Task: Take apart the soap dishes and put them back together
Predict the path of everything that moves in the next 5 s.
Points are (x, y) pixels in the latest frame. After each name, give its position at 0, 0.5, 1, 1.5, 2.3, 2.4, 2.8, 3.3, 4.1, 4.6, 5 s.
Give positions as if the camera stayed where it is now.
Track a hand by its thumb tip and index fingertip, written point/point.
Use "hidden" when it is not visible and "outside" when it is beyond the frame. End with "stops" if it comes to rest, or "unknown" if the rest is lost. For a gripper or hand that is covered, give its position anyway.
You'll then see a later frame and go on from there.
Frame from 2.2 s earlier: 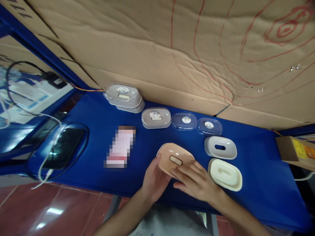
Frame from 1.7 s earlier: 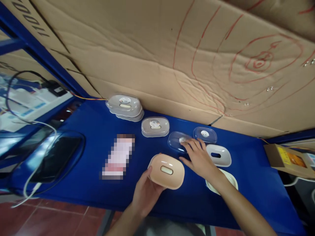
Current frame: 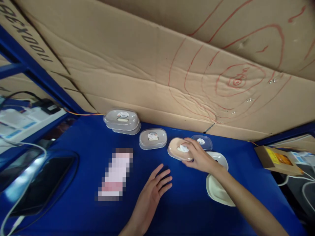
peach slotted soap dish tray: (180, 150) (180, 142) stops
light gray slotted soap dish tray: (218, 160) (218, 160) (218, 160) (214, 161) (184, 169) (184, 168) (183, 171) (183, 171) (182, 176) (179, 178) (179, 178)
clear lid with sticker: (181, 148) (181, 141) stops
clear lid with sticker: (202, 142) (202, 142) (202, 142) (202, 142) (202, 142) (202, 142) (202, 141) (211, 166) (184, 179) (181, 180) (181, 180)
cream soap dish base: (219, 191) (221, 187) (210, 185) (183, 172) (173, 168) (173, 166) (184, 170) (185, 170) hidden hidden hidden
left hand: (159, 173)/(163, 165) (171, 184)/(171, 184) (180, 173)/(186, 173) (170, 158)/(181, 160) (171, 161)/(183, 163) (175, 166)/(182, 162) (174, 165)/(180, 164) (174, 164)/(182, 164) (172, 160)/(184, 166) stops
right hand: (184, 161)/(180, 146) (210, 179)/(208, 164) (198, 200)/(193, 195) (213, 170)/(210, 161) (182, 186)/(176, 176) (182, 187)/(176, 176) (203, 156)/(203, 143) (208, 176)/(211, 162) (192, 198)/(186, 180) (190, 199)/(182, 185) (187, 197)/(180, 187)

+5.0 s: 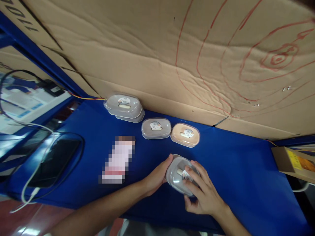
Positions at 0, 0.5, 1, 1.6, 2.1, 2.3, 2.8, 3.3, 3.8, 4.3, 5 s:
light gray slotted soap dish tray: (181, 174) (180, 170) (180, 164) (188, 167) (219, 148) (220, 144) stops
taupe gray slotted soap dish tray: (156, 129) (156, 129) (156, 129) (156, 129) (156, 129) (160, 129) (160, 144) (169, 183) (175, 181) (181, 187) (167, 166)
clear lid with sticker: (156, 127) (156, 127) (156, 127) (156, 127) (156, 127) (160, 127) (158, 141) (156, 143) (157, 135) stops
clear lid with sticker: (183, 175) (183, 175) (184, 171) (188, 180) (219, 145) (220, 141) stops
cream soap dish base: hidden hidden hidden hidden hidden hidden hidden (172, 184) (176, 182) (181, 188) (199, 216)
left hand: (173, 154)/(185, 161) (180, 169)/(185, 161) (183, 183)/(180, 157) (178, 189)/(181, 160) (169, 147)/(170, 133) (161, 135)/(158, 118) (155, 153)/(157, 139) (156, 156)/(154, 140) (171, 188)/(176, 159) (177, 207)/(176, 171) (161, 177)/(166, 161)
right hand: (188, 193)/(181, 183) (188, 190)/(179, 186) (188, 184)/(177, 185) (204, 189)/(195, 161) (233, 147)/(231, 140) (230, 144)/(232, 139) (230, 152)/(238, 142) (179, 196)/(176, 172) (181, 192)/(180, 166) (190, 208)/(187, 162) outside/(188, 182)

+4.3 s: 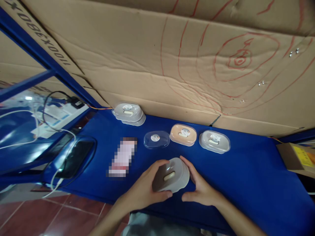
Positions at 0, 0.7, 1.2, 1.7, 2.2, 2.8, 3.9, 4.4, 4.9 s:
peach slotted soap dish tray: (183, 135) (183, 135) (183, 135) (179, 135) (176, 152) (179, 161) (177, 150) (178, 147) (178, 147)
taupe gray slotted soap dish tray: (170, 176) (161, 160) (150, 151) stops
cream soap dish base: hidden hidden hidden hidden (147, 141) (147, 137) (166, 179) (155, 157) (179, 174)
cream soap dish base: (170, 176) (184, 199) (166, 183) (152, 176) stops
left hand: (170, 197)/(170, 165) (159, 173)/(163, 157) (161, 193)/(169, 178) (159, 172)/(162, 159) (169, 164)/(171, 138) (174, 177)/(177, 147) (166, 234)/(192, 179) (178, 197)/(179, 153) (160, 178)/(160, 161)
right hand: (182, 198)/(181, 158) (201, 228)/(181, 175) (177, 196)/(174, 165) (180, 143)/(180, 127) (185, 145)/(185, 124) (181, 144)/(178, 127) (185, 164)/(173, 146) (188, 194)/(185, 157) (192, 193)/(183, 174)

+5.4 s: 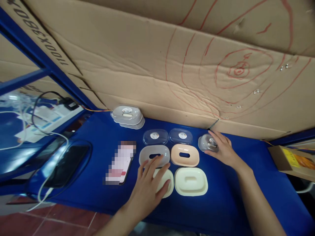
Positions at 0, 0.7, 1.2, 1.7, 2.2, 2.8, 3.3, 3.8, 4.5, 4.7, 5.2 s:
light gray slotted soap dish tray: (210, 144) (204, 144) (203, 141) (184, 167) (185, 170) (196, 164) (210, 159) stops
clear lid with sticker: (211, 142) (206, 143) (207, 140) (201, 147) (203, 139) stops
cream soap dish base: hidden hidden hidden (182, 164) (183, 167) (177, 167) (185, 172) (186, 179) (222, 188) stops
cream soap dish base: (160, 183) (160, 183) (160, 183) (160, 183) (160, 183) (160, 183) (160, 183) (160, 183) (160, 183) (160, 183) (153, 184)
left hand: (164, 178)/(169, 165) (175, 161)/(179, 155) (179, 166)/(181, 155) (172, 156)/(188, 159) (171, 151)/(187, 158) (170, 152)/(189, 160) (177, 155)/(191, 162) (180, 162)/(194, 172) (142, 191)/(149, 189) (146, 195)/(149, 183) (149, 198)/(147, 174)
right hand: (206, 149)/(208, 133) (203, 152)/(203, 133) (204, 153)/(207, 130) (194, 161)/(197, 133) (198, 144)/(197, 131) (194, 178)/(197, 147) (207, 167)/(206, 149) (191, 204)/(188, 166) (226, 202)/(221, 177) (226, 202)/(220, 179) (206, 195)/(202, 179)

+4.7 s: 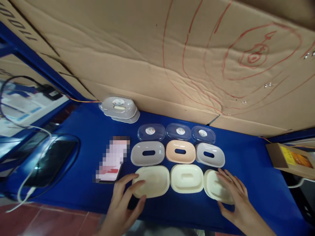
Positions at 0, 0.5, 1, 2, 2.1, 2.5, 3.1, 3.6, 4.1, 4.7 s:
taupe gray slotted soap dish tray: (148, 153) (148, 153) (148, 153) (145, 154) (143, 164) (145, 182) (135, 186) (141, 184) (153, 189) (159, 184)
clear lid with sticker: (151, 132) (151, 132) (151, 132) (151, 132) (151, 132) (151, 132) (148, 136) (146, 171) (155, 185) (161, 181)
cream soap dish base: (219, 186) (225, 188) stops
cream soap dish base: (151, 182) (147, 185) (149, 200) (122, 197) (127, 197) (140, 184) (123, 194) (130, 189) hidden hidden
left hand: (140, 194)/(143, 183) (143, 196)/(141, 173) (149, 215)/(141, 182) (115, 186)/(129, 176) (121, 182)/(138, 175) (131, 174)/(146, 170) (119, 181)/(132, 173) (123, 177)/(141, 165) (136, 175)/(154, 166) (144, 172)/(159, 167)
right hand: (222, 199)/(218, 177) (203, 193)/(199, 178) (175, 214)/(177, 180) (155, 170)/(150, 163) (156, 182)/(150, 175) (159, 201)/(152, 194) (152, 146)/(148, 134) (156, 186)/(148, 165) (162, 210)/(158, 181) (165, 203)/(163, 176)

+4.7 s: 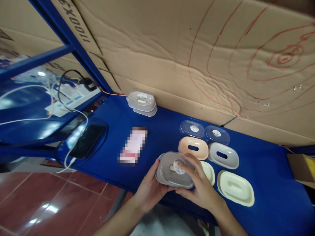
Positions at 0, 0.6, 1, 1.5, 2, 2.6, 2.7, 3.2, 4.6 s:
peach slotted soap dish tray: (193, 148) (193, 148) (193, 148) (193, 148) (193, 148) (193, 148) (193, 148) (192, 145) (176, 170)
taupe gray slotted soap dish tray: (174, 171) (173, 175) (174, 176) (179, 176) (170, 124) (168, 121) stops
clear lid with sticker: (176, 168) (174, 167) (176, 167) (177, 166) (170, 121) (168, 118) stops
clear lid with sticker: (192, 129) (192, 129) (192, 129) (192, 129) (192, 129) (192, 129) (192, 129) (192, 129) (193, 155)
cream soap dish base: (208, 172) (208, 172) (208, 172) (208, 172) (196, 173) (189, 174) (182, 171) (162, 169) (175, 170)
left hand: (160, 159)/(174, 157) (162, 155)/(176, 160) (161, 157)/(175, 161) (167, 182)/(181, 169) (163, 130)/(169, 123) (168, 156)/(174, 153) (165, 158)/(178, 160) (153, 158)/(162, 154) (166, 156)/(177, 159)
right hand: (178, 188)/(178, 164) (182, 183)/(181, 167) (186, 182)/(182, 165) (188, 180)/(183, 167) (197, 186)/(193, 177) (189, 190)/(183, 183) (181, 190)/(175, 182) (195, 158)/(189, 149) (191, 167)/(193, 147)

